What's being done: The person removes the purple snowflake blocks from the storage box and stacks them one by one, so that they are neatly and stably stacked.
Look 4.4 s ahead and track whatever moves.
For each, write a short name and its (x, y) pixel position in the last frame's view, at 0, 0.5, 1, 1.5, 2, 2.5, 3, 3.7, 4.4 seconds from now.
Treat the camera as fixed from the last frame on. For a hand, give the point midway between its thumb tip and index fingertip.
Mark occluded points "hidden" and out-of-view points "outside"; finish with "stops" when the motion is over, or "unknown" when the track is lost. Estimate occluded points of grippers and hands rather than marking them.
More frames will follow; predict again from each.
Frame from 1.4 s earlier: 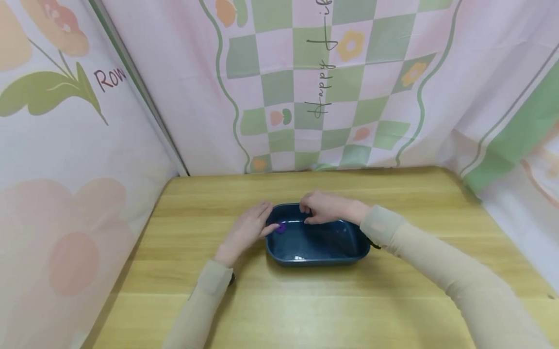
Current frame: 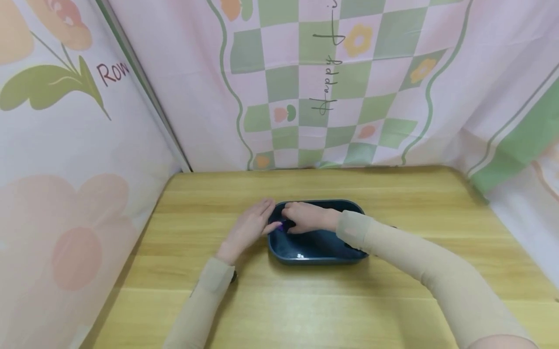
purple snowflake block: (285, 225) (286, 226) (285, 226) (286, 227) (287, 228) (291, 228) (296, 226) (305, 218) (320, 209)
right hand: (298, 227) (296, 229) (297, 229) (297, 229) (300, 230) (303, 232) (308, 228) (318, 220) (333, 211)

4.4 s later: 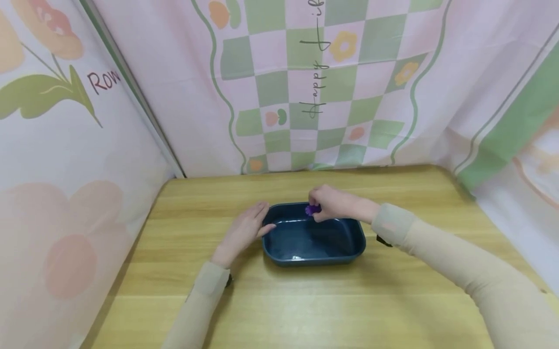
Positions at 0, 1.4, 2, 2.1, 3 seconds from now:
purple snowflake block: (312, 209) (359, 202) (372, 210) (373, 210) (384, 224)
right hand: (325, 211) (374, 205) (386, 213) (388, 215) (398, 227)

